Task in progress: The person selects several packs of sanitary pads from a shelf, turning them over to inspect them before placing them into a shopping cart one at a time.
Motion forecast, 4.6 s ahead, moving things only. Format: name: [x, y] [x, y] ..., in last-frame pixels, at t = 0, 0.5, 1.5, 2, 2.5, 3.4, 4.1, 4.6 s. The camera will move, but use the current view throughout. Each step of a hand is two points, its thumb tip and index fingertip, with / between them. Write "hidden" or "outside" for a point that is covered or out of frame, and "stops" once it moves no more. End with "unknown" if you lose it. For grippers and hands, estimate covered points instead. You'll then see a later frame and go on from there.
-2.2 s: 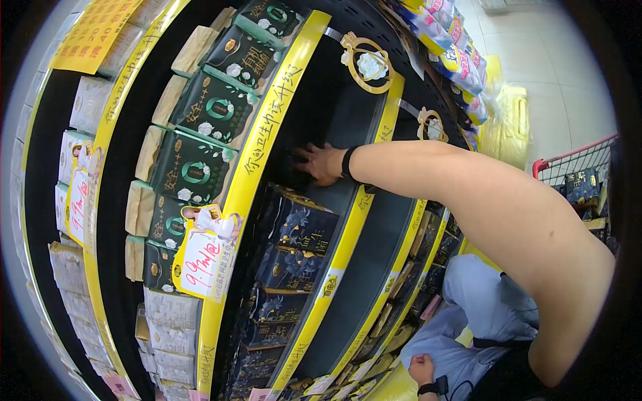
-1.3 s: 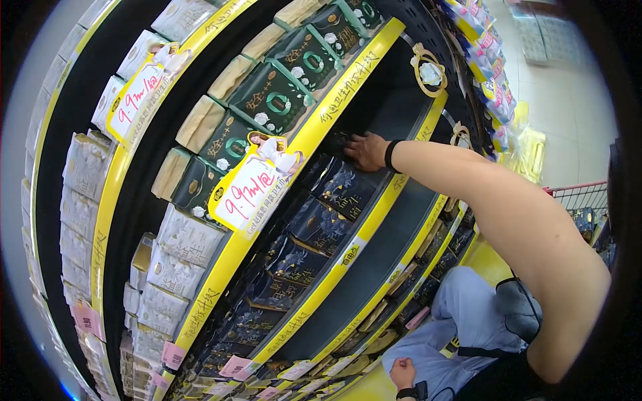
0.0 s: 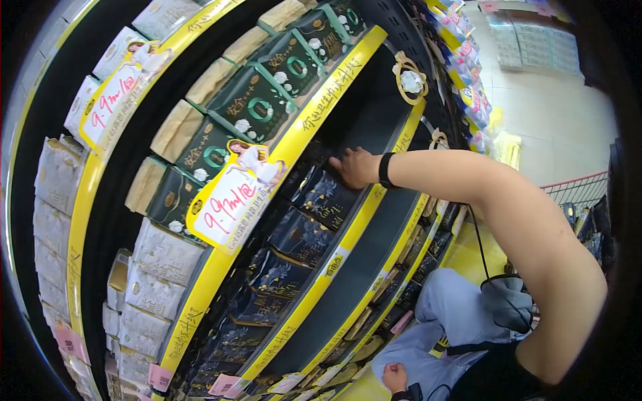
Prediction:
navy and gold sanitary pad pack: hidden hidden [408, 205] [418, 228] [410, 233] [398, 253] [403, 254] [402, 249]
right hand: [348, 177]/[329, 157] [315, 154]/[310, 146] [431, 210]/[417, 200] [440, 229]/[422, 220] [436, 264]/[411, 223] [416, 255]/[401, 252] [414, 255]/[403, 253] [413, 251]/[402, 250]

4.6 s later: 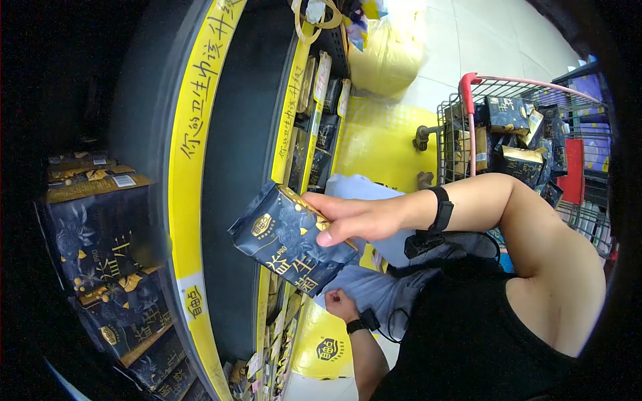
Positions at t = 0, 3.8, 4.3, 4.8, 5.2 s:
navy and gold sanitary pad pack: [291, 239] hidden hidden [390, 375] [345, 357]

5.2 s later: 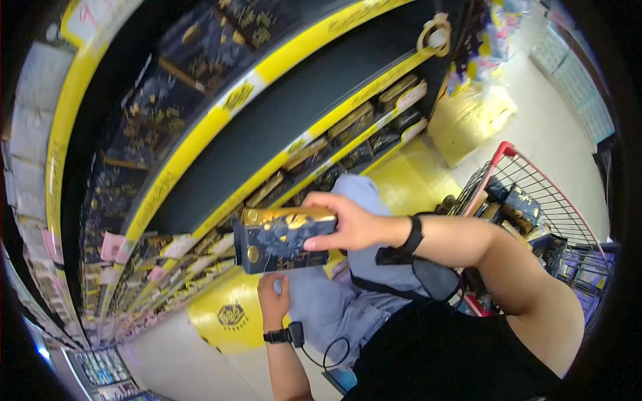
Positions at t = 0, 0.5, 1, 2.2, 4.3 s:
navy and gold sanitary pad pack: [285, 239] [291, 221] [286, 242] [286, 172] [533, 205]
left hand: [292, 282]/[282, 277] [298, 293]/[286, 276] [292, 287]/[282, 278] [281, 291]/[278, 284] [280, 290]/[264, 280]
right hand: [308, 250]/[303, 222] [308, 238]/[309, 210] [308, 233]/[298, 216] [321, 183]/[304, 171] [469, 102]/[437, 110]

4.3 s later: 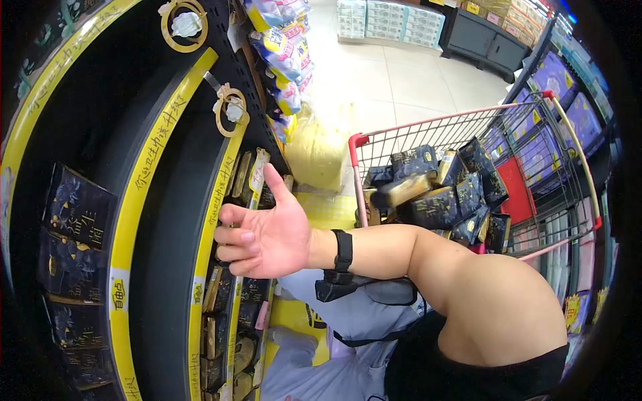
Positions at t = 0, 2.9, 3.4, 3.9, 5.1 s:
navy and gold sanitary pad pack: hidden hidden [180, 296] [207, 325] [211, 337]

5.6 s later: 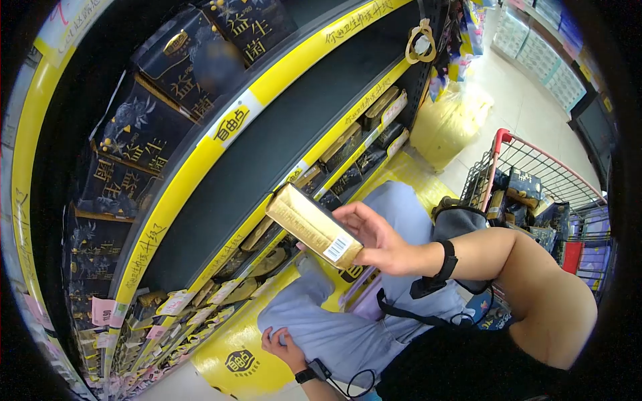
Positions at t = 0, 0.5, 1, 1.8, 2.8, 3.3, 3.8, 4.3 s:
navy and gold sanitary pad pack: [313, 225] [321, 206] [323, 205] [320, 211] [309, 237] [309, 221] [311, 218] [312, 213]
right hand: [351, 260]/[332, 219] [351, 247]/[342, 210] [344, 250]/[342, 207] [341, 257]/[336, 222] [352, 262]/[336, 228] [346, 255]/[337, 225] [348, 254]/[341, 226] [346, 250]/[344, 224]

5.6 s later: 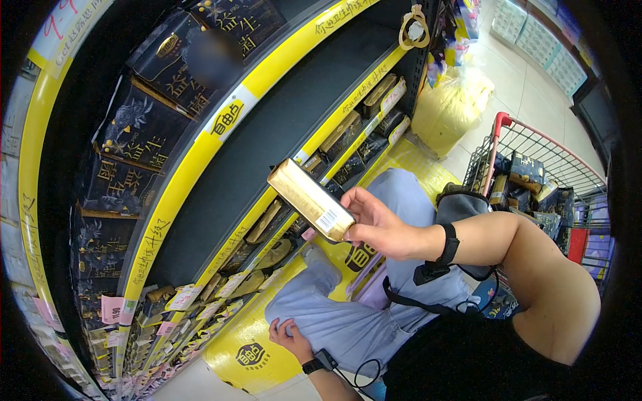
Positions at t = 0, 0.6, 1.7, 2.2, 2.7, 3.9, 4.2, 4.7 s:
navy and gold sanitary pad pack: [310, 199] [311, 202] [330, 178] [588, 160] [595, 168] hidden hidden hidden
navy and gold sanitary pad pack: [244, 23] [244, 23] [244, 23] [244, 23] [244, 23] [245, 2] outside [336, 208]
right hand: [345, 235]/[342, 210] [346, 237]/[343, 211] [355, 227]/[363, 195] [573, 236]/[553, 176] [441, 231]/[444, 185] [247, 34]/[254, 5] outside [355, 178]/[315, 214]

